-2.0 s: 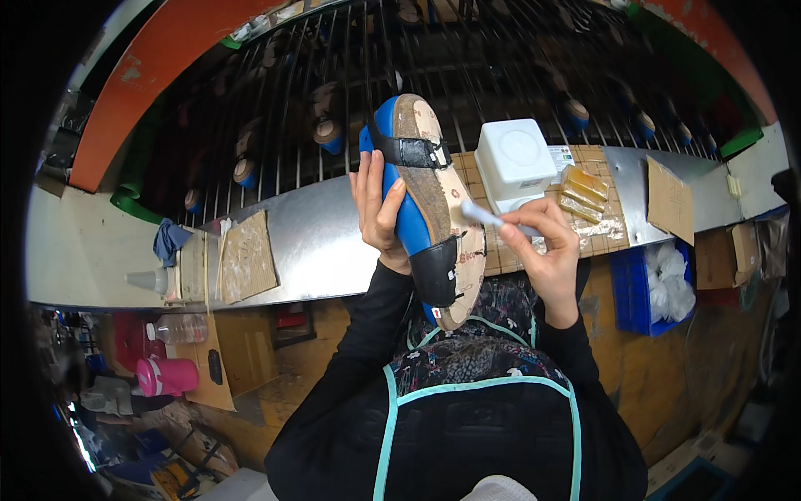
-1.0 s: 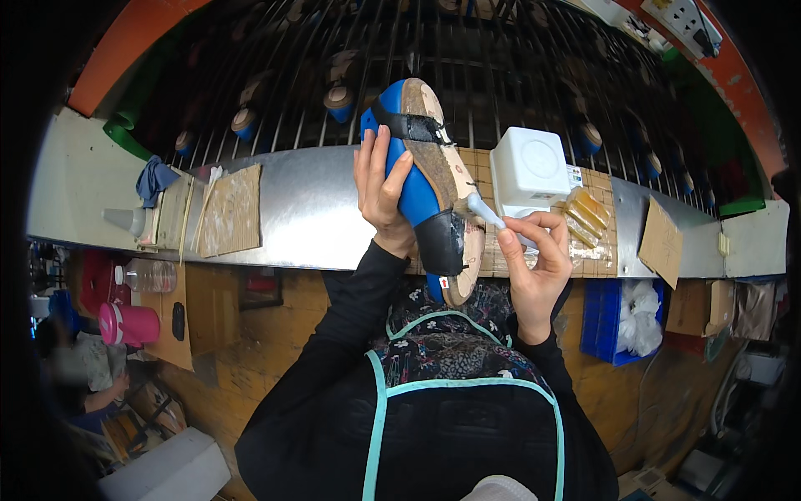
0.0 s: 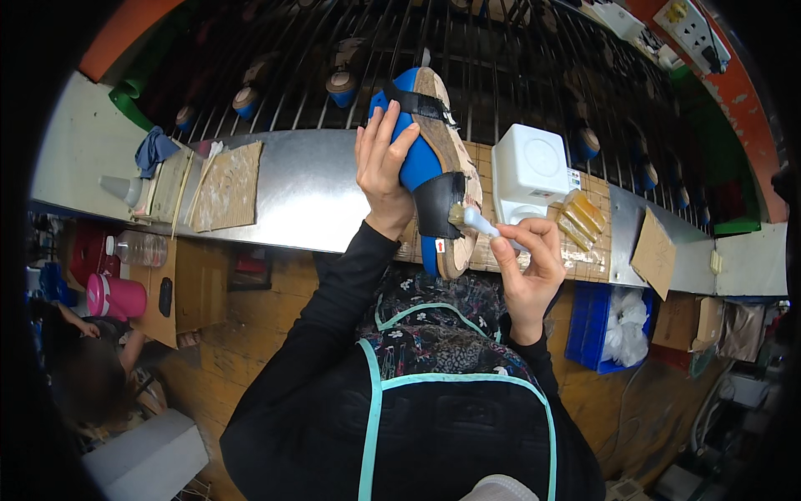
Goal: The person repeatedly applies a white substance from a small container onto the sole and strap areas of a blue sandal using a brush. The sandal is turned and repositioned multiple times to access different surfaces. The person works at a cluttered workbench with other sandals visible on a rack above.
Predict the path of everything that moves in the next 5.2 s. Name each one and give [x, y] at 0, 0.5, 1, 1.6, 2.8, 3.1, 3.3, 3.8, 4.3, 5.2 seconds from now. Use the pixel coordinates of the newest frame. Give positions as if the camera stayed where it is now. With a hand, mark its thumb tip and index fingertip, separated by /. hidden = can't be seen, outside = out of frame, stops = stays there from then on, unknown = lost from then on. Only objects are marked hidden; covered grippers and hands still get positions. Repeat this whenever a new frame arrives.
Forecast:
blue sandal with black straps: [432, 173] [431, 168] [418, 162] [410, 162] [444, 194] [449, 213] [450, 222] [464, 237] stops
small pale blue glue brush: [487, 228] [485, 246] [486, 223] [476, 228] [475, 190] [482, 202] [489, 216] [495, 188] [503, 190] [505, 224]
left hand: [440, 155]/[419, 125] [426, 149]/[414, 118] [409, 146]/[402, 116] [401, 147]/[393, 116] [450, 253]/[462, 202] [449, 284]/[470, 236] [442, 297]/[470, 242] [450, 301]/[464, 261] [450, 303]/[467, 262] [451, 309]/[480, 268]
right hand: [492, 239]/[500, 225] [488, 256]/[493, 241] [494, 239]/[502, 227] [481, 241]/[490, 226] [483, 200]/[488, 183] [489, 209]/[494, 193] [498, 222]/[501, 206] [505, 199]/[509, 187] [510, 200]/[515, 184] [514, 224]/[515, 207]

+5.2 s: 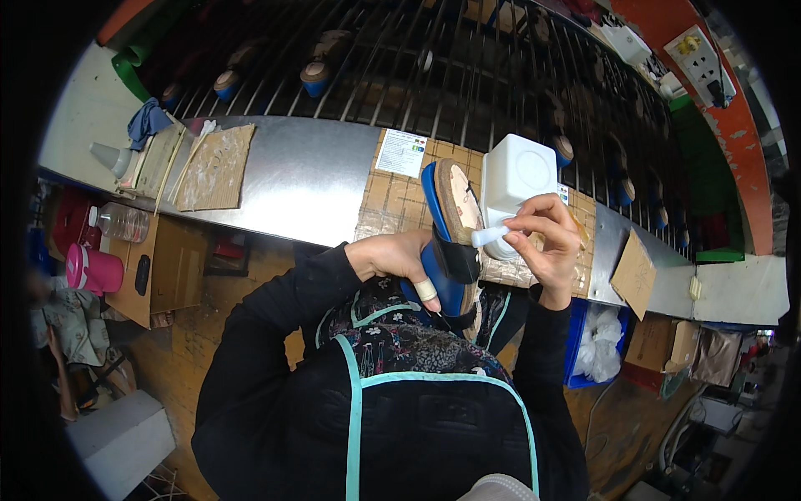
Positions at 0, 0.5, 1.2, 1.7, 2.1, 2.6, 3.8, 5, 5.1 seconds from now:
blue sandal with black straps: [452, 248] [449, 251] [451, 249] [401, 221] [369, 209] [391, 198] [441, 225] stops
small pale blue glue brush: [494, 233] [490, 234] [490, 245] [522, 251] [521, 249] [518, 255] [488, 197] [478, 221] [479, 214]
left hand: [432, 313]/[464, 275] [428, 312]/[453, 277] [427, 313]/[459, 273] [398, 288]/[421, 214] [296, 161]/[416, 168] [341, 160]/[407, 179] [442, 228]/[439, 202] [425, 178]/[448, 193] [427, 180]/[448, 196]
right hand: [503, 234]/[506, 218] [500, 231]/[503, 217] [501, 244]/[501, 229] [528, 258]/[532, 253] [529, 256]/[533, 256] [525, 258]/[520, 262] [500, 211]/[511, 199] [487, 236]/[494, 226] [487, 234]/[497, 223]

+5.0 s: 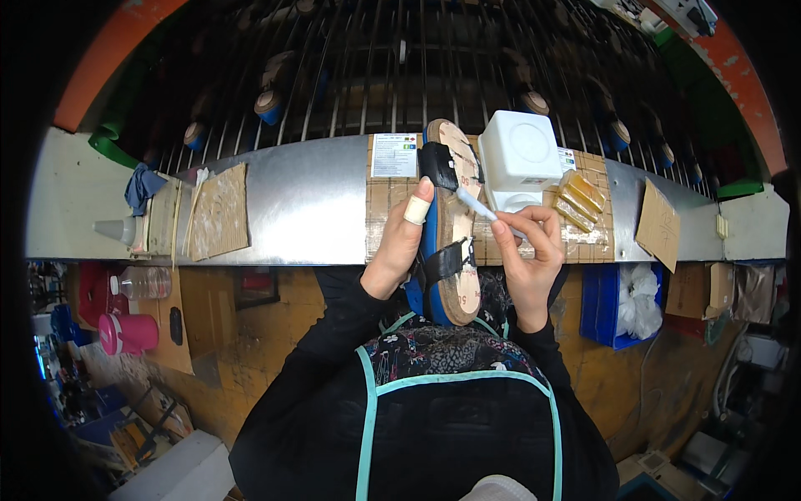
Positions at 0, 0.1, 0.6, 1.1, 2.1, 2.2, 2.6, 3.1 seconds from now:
blue sandal with black straps: [448, 223] [447, 223] [440, 214] [436, 198] [417, 204] [416, 203] [415, 204] [423, 204]
small pale blue glue brush: [482, 210] [482, 203] [478, 212] [476, 236] [477, 255] [478, 253] [471, 236] [481, 251]
left hand: [419, 179]/[449, 186] [420, 181]/[449, 188] [417, 176]/[441, 190] [414, 159]/[432, 162] [397, 166]/[412, 169] [399, 167]/[410, 169] [404, 172]/[405, 167] [401, 154]/[424, 167]
right hand: [494, 223]/[500, 212] [494, 221]/[502, 208] [490, 226]/[497, 214] [490, 247]/[498, 234] [492, 267]/[494, 256] [492, 267]/[496, 255] [487, 249]/[493, 237] [490, 260]/[494, 244]

